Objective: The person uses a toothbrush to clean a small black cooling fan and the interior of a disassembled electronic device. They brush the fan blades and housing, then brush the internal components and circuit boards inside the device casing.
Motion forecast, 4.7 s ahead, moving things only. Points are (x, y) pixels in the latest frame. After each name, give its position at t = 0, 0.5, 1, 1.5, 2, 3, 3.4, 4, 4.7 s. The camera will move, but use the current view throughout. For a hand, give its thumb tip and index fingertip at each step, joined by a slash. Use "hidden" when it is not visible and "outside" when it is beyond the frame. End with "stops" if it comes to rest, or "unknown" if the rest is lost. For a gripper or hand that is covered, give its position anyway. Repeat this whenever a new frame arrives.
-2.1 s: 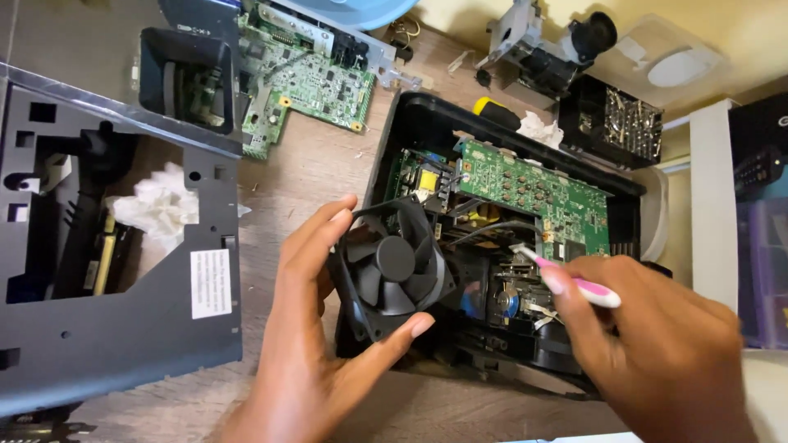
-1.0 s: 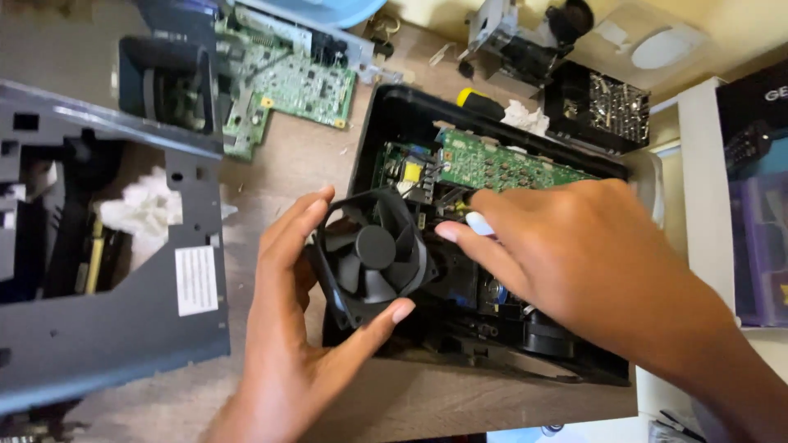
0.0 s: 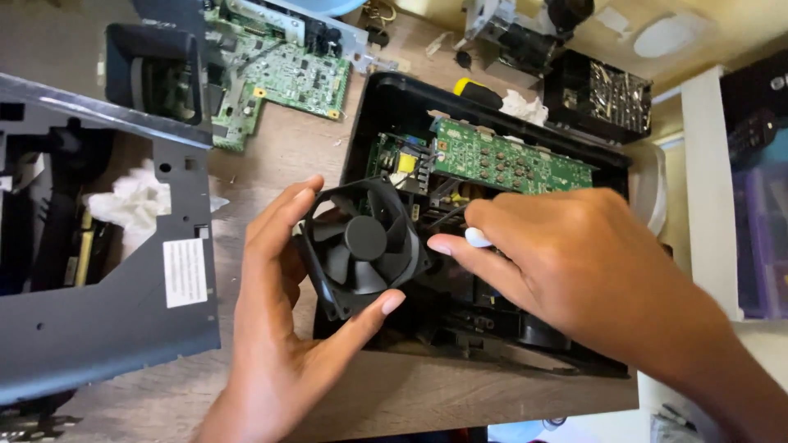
small black cooling fan: (363, 242) (362, 242) (365, 242) (365, 239) (356, 236) (312, 220) (311, 215) (299, 218) (305, 221)
pink and white toothbrush: (477, 237) (493, 242) (551, 254) (547, 285) (488, 289) (409, 299) (375, 342) (381, 338) (422, 358)
left hand: (389, 300)/(308, 195) (389, 298)/(310, 193) (390, 298)/(309, 191) (387, 299)/(301, 193) (372, 296)/(286, 189) (275, 254)/(263, 186) (259, 253)/(261, 182) (243, 247)/(262, 180) (262, 248)/(268, 177)
right hand: (445, 248)/(527, 260) (465, 245)/(514, 258) (531, 263)/(548, 272) (585, 289)/(561, 278) (508, 300)/(483, 285) (409, 348)/(419, 341) (390, 361)/(387, 350) (383, 342)/(354, 316) (421, 365)/(397, 366)

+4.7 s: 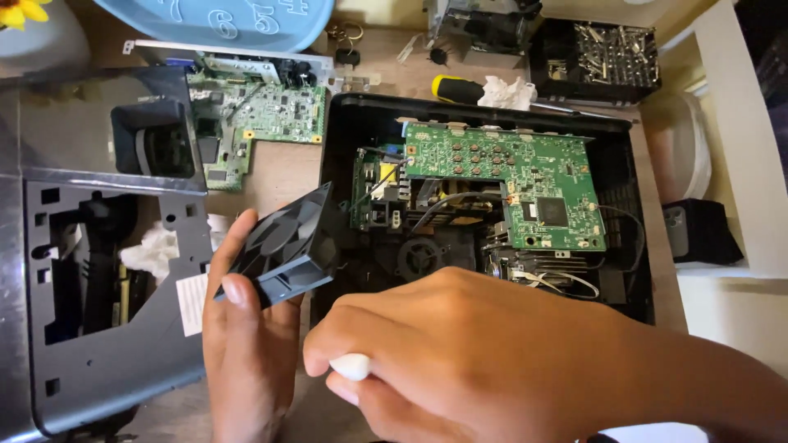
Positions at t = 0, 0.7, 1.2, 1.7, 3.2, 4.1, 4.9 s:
small black cooling fan: (283, 247) (300, 242) (335, 261) (360, 280) (383, 292) stops
pink and white toothbrush: (350, 365) (378, 380) (427, 353) (534, 330) (483, 333) (483, 332) (510, 279)
left hand: (228, 281)/(255, 212) (268, 277)/(256, 210) (364, 314)/(290, 250) (389, 338)/(290, 243) (421, 344)/(333, 240) (409, 352)/(304, 246) (410, 352)/(309, 245)
right hand: (341, 373)/(331, 375) (376, 385)/(370, 387) (447, 383)/(430, 378) (574, 377)/(562, 341) (505, 342)/(493, 339) (511, 341)/(485, 319) (531, 299)/(517, 277)

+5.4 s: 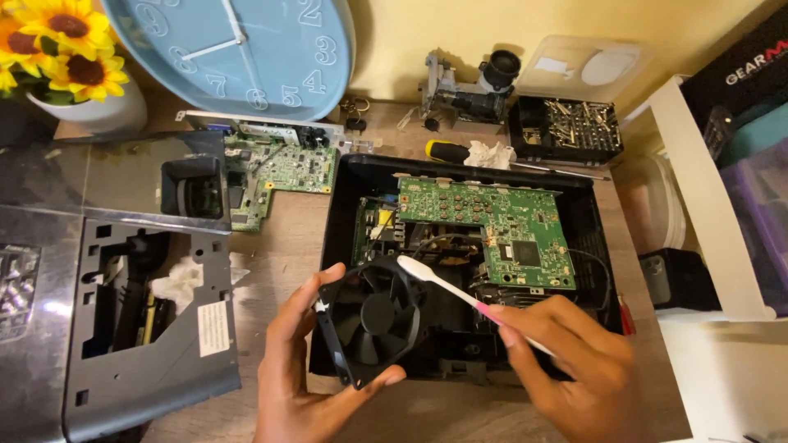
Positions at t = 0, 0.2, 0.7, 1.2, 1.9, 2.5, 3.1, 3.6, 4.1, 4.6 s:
pink and white toothbrush: (485, 310) (478, 304) (472, 307) (440, 334) (431, 359) (452, 387) (490, 360) (479, 375) (504, 358) (473, 364)
left hand: (397, 372)/(314, 270) (404, 378)/(320, 272) (405, 380)/(319, 273) (408, 379)/(306, 268) (403, 372)/(293, 264) (399, 371)/(288, 265) (397, 365)/(332, 277) (375, 373)/(341, 298) (375, 370)/(333, 309) (357, 366)/(348, 301)
right hand: (506, 328)/(489, 303) (498, 323)/(481, 298) (497, 329)/(477, 303) (465, 361)/(439, 335) (451, 367)/(435, 347) (477, 390)/(459, 379) (509, 387)/(483, 361) (503, 389)/(476, 365) (521, 374)/(500, 346) (491, 376)/(478, 354)

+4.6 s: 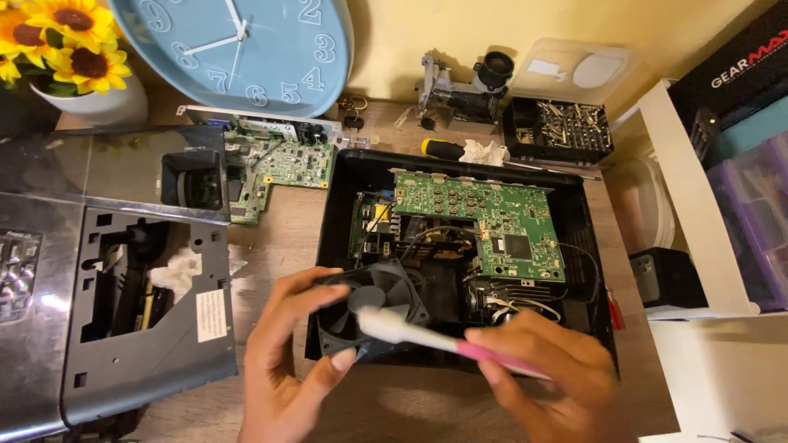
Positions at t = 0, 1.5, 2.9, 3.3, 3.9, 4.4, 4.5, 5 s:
small black cooling fan: (368, 306) (376, 310) (378, 314) (366, 316) (363, 323) (358, 338) (350, 338) (407, 276)
pink and white toothbrush: (463, 348) (439, 371) (458, 381) (529, 360) (499, 362) (513, 368) (500, 359) (457, 235)
left hand: (351, 350)/(342, 289) (398, 358)/(335, 264) (389, 365)/(341, 278) (377, 362)/(332, 276) (368, 379)/(336, 281) (342, 387)/(344, 295) (331, 375)/(345, 296) (365, 310)/(369, 274)
right hand: (480, 359)/(468, 338) (467, 380)/(450, 362) (486, 402)/(469, 374) (547, 374)/(531, 348) (514, 371)/(491, 351) (525, 373)/(497, 350) (501, 381)/(478, 336) (447, 282)/(438, 277)

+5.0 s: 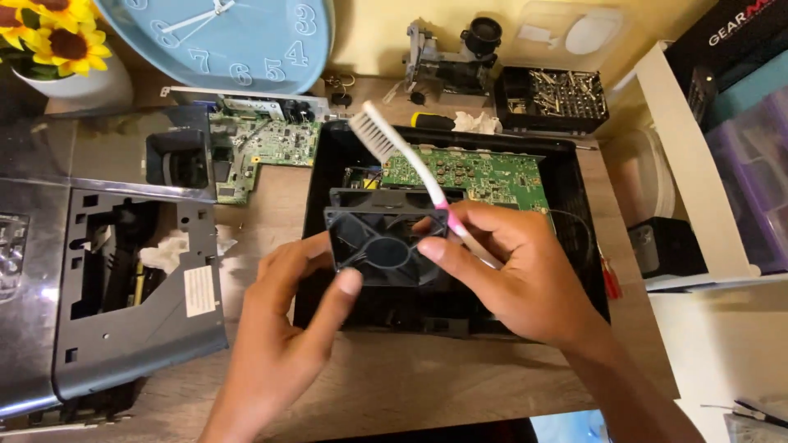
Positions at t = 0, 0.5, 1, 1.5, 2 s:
small black cooling fan: (388, 241) (414, 221) (431, 155) (386, 184) (379, 232)
pink and white toothbrush: (437, 197) (465, 163) (523, 121) (442, 189) (419, 229)
left hand: (346, 277)/(351, 243) (347, 281)/(342, 238) (323, 233)/(333, 224) (346, 178)/(374, 200) (382, 239)/(346, 200)
right hand: (427, 244)/(420, 241) (455, 227)/(458, 248) (482, 198)/(459, 174) (419, 241)/(432, 219) (413, 280)/(411, 202)

